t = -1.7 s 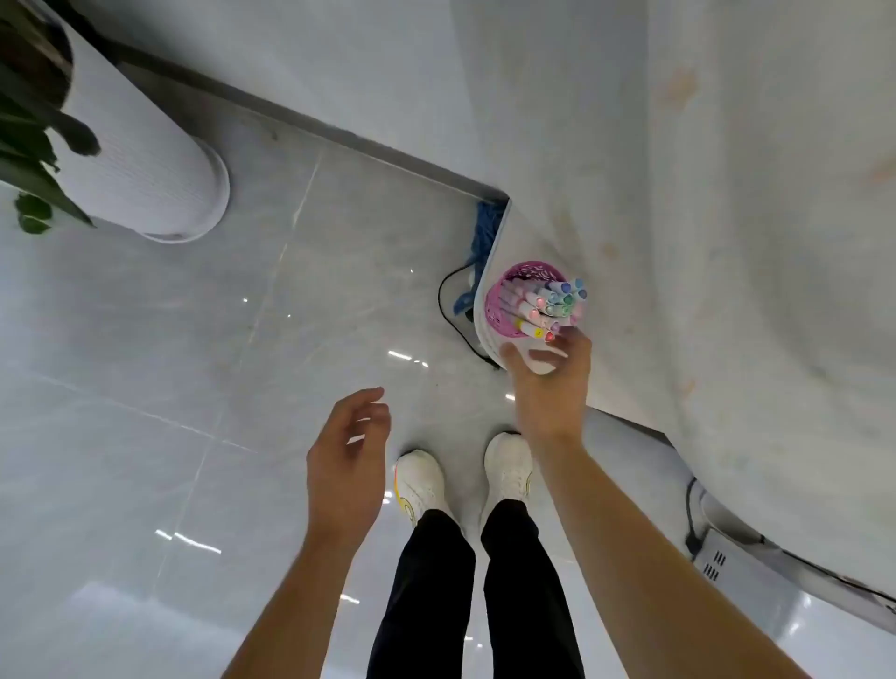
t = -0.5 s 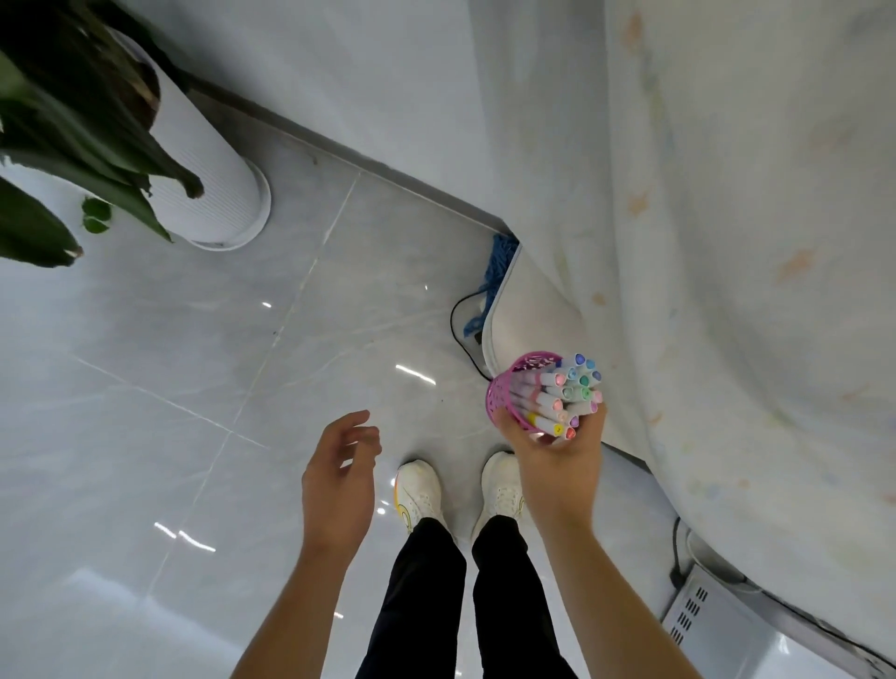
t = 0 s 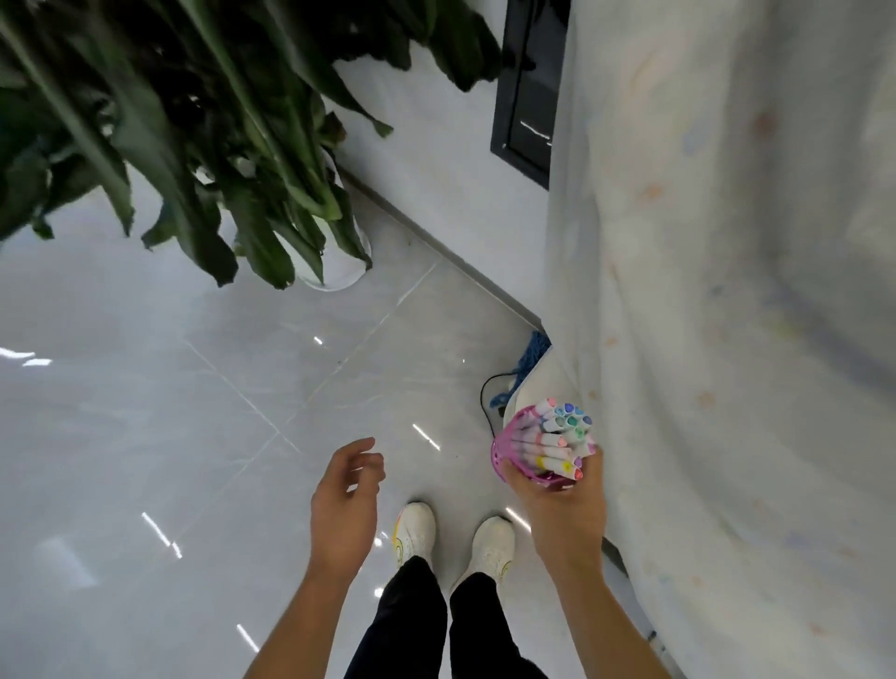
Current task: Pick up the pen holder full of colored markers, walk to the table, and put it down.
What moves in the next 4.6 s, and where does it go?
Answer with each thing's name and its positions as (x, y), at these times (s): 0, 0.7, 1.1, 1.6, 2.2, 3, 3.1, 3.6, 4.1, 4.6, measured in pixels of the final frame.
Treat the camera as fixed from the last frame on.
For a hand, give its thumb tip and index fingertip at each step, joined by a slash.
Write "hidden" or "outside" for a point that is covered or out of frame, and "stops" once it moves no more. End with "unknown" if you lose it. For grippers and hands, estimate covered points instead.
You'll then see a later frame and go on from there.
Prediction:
magenta perforated pen holder: (529, 449) (393, 515) (153, 594) outside outside outside outside outside outside outside
bunch of white colored markers: (554, 440) (408, 477) (145, 555) outside outside outside outside outside outside outside
left hand: (372, 466)/(379, 444) outside outside outside outside outside outside outside outside outside
right hand: (497, 465)/(548, 428) (371, 557)/(406, 462) (139, 638)/(151, 535) outside outside outside outside outside outside outside

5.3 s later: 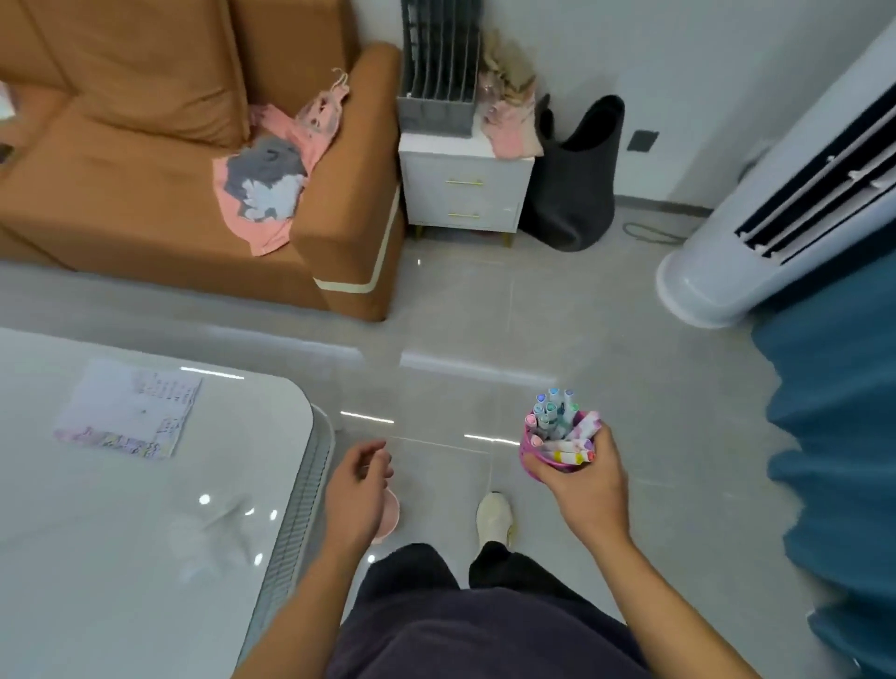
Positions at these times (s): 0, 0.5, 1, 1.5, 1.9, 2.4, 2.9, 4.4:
magenta perforated pen holder: (554, 447) (450, 328) (350, 241) (263, 183) (216, 165) (100, 185) outside (156, 360)
bunch of white colored markers: (561, 428) (450, 309) (347, 225) (256, 173) (205, 156) (86, 179) outside (149, 366)
left hand: (383, 455)/(390, 445) (313, 394)/(315, 386) (241, 326)/(242, 316) (190, 290)/(190, 285) (171, 282)/(167, 276) (95, 308)/(91, 306) (36, 346)/(28, 345) (221, 364)/(217, 369)
right hand: (524, 458)/(563, 425) (428, 345)/(450, 308) (330, 258)/(347, 224) (254, 203)/(256, 174) (216, 184)/(207, 159) (106, 203)/(89, 179) (2, 246)/outside (175, 351)/(149, 372)

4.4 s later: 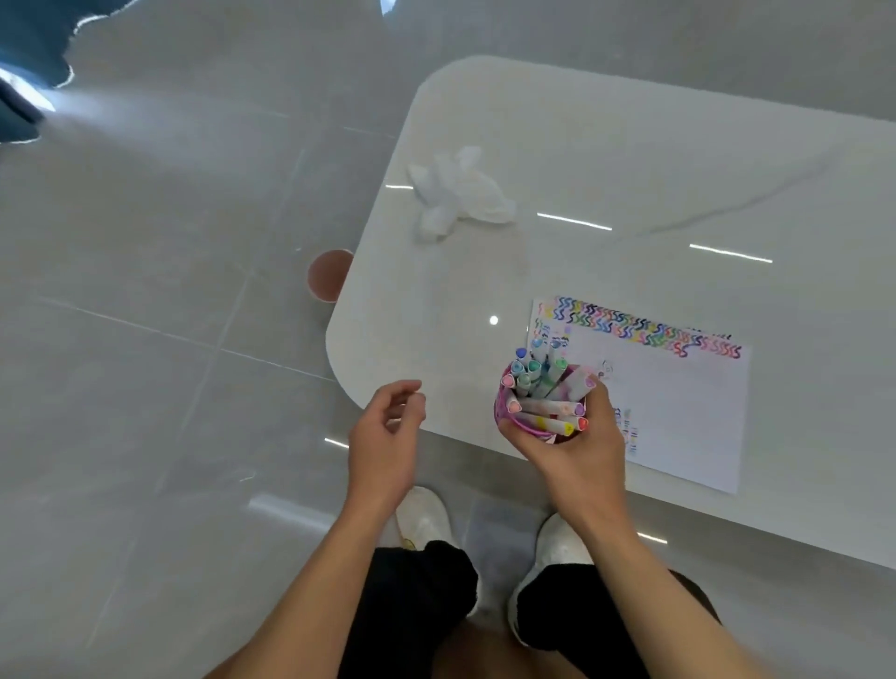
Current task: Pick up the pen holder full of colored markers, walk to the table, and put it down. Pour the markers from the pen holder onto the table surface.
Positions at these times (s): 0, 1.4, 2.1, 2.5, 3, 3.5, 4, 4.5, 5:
magenta perforated pen holder: (538, 406) (481, 380) (498, 362) (496, 364) (492, 362) (480, 365) (468, 379) stops
bunch of white colored markers: (547, 392) (481, 353) (493, 336) (492, 334) (494, 343) (489, 345) (475, 334) (470, 331) (470, 326)
paper with colorful wavy lines: (641, 391) (641, 391) (676, 397) stops
left hand: (419, 397)/(422, 386) (508, 398)/(460, 349) (522, 383)/(481, 350) (520, 385)/(477, 344) (508, 370)/(476, 326) (498, 369)/(473, 330) (509, 381)/(478, 339) (500, 378)/(471, 331) (497, 382)/(468, 325)
right hand: (501, 424)/(547, 382) (500, 407)/(549, 355) (610, 415)/(621, 399) (610, 407)/(620, 390) (461, 378)/(523, 318) (450, 360)/(499, 313) (450, 331)/(475, 313) (457, 320)/(467, 311) (460, 317)/(465, 311)

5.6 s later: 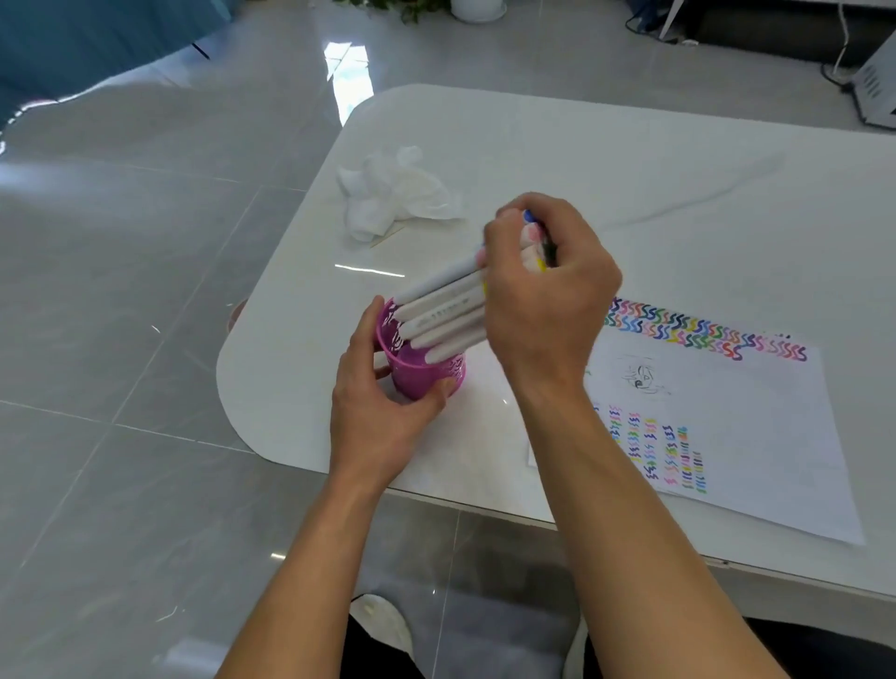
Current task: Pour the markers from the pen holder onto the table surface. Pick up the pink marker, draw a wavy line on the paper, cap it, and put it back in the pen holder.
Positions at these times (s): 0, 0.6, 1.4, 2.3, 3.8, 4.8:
magenta perforated pen holder: (421, 356) (403, 323) stops
bunch of white colored markers: (465, 298) (499, 347) (495, 344) (508, 342) stops
white marker with pink band: hidden hidden hidden (501, 413) (501, 413) (536, 412)
white cap of pink marker: hidden hidden hidden (539, 392) hidden (561, 406)
left hand: (458, 383)/(383, 298) (437, 361)/(370, 297) (440, 357)/(366, 298) (441, 390)/(384, 366) (567, 437)/(562, 403) (549, 414)/(553, 400)
right hand: (509, 220)/(496, 225) (567, 301)/(543, 309) (549, 294)/(540, 301) (575, 340)/(586, 317) (662, 434)/(662, 409) (652, 411)/(645, 388)

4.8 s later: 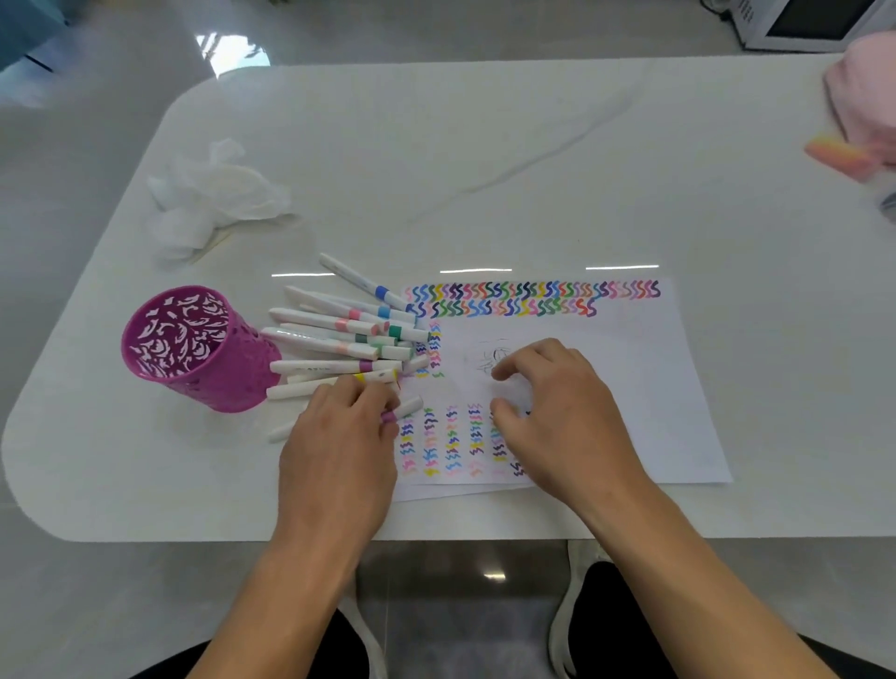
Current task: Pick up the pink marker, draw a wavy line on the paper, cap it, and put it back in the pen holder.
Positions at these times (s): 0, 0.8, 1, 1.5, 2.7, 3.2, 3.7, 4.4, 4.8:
white marker with pink band: (353, 427) (535, 348) (558, 348) (570, 349) (652, 326) (656, 285) (674, 307) (672, 311) (677, 315)
white cap of pink marker: (409, 407) (492, 328) (503, 346) (525, 351) (546, 351) (543, 356) (543, 356) (534, 357) (533, 358)
left hand: (391, 420)/(393, 404) (515, 333)/(515, 307) (516, 341)/(517, 341) (525, 341)/(538, 356) (554, 347)/(559, 330) (546, 363)/(552, 341) (546, 358)/(549, 344) (537, 361)/(542, 349) (536, 361)/(539, 350)
right hand: (499, 395)/(493, 370) (512, 353)/(508, 354) (519, 355)/(529, 364) (532, 350)/(546, 369) (645, 312)/(608, 296) (602, 310)/(605, 285) (624, 299)/(622, 295) (614, 307)/(627, 311) (615, 309)/(636, 317)

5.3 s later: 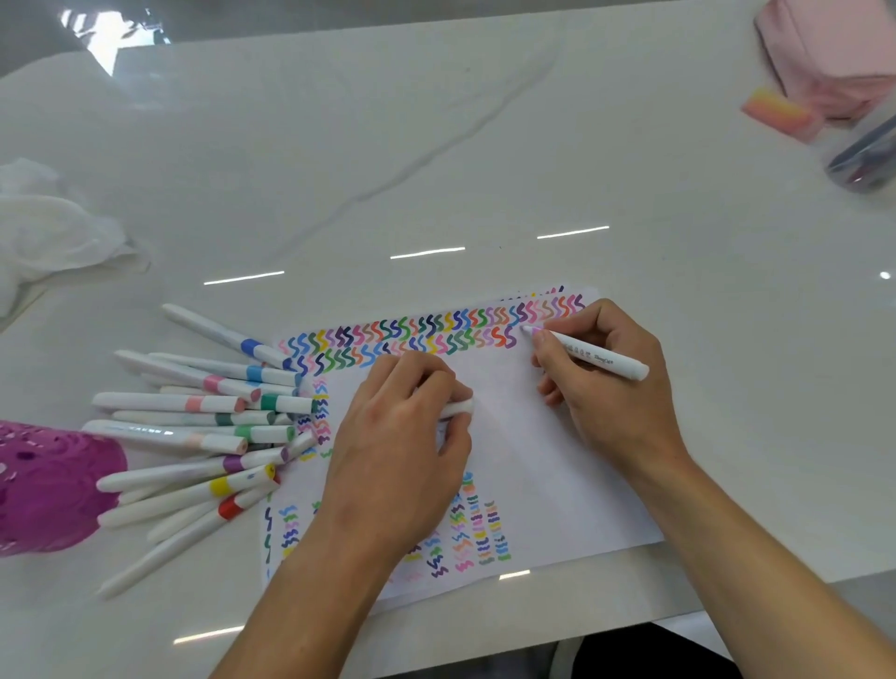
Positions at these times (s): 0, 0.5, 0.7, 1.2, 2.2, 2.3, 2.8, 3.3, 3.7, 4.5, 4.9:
white marker with pink band: (589, 353) (588, 356) (594, 357) (596, 360) (558, 320) (554, 326) (514, 356) (503, 391) (471, 385) outside outside
white cap of pink marker: (456, 407) (456, 409) (456, 408) (456, 409) (419, 351) (420, 354) (422, 379) (408, 406) (370, 401) outside outside
left hand: (459, 414)/(461, 401) (458, 414)/(459, 402) (458, 414)/(459, 403) (457, 415)/(458, 404) (424, 355)/(432, 342) (421, 359)/(432, 345) (428, 384)/(444, 369) (405, 413)/(431, 387) (394, 395)/(402, 388) outside outside
right hand: (536, 330)/(550, 341) (534, 340)/(547, 349) (540, 344)/(552, 352) (539, 344)/(552, 348) (518, 313)/(517, 323) (515, 317)/(514, 327) (477, 352)/(478, 369) (461, 382)/(449, 405) (426, 379)/(400, 403) (341, 431)/(349, 423) (331, 432)/(335, 424)

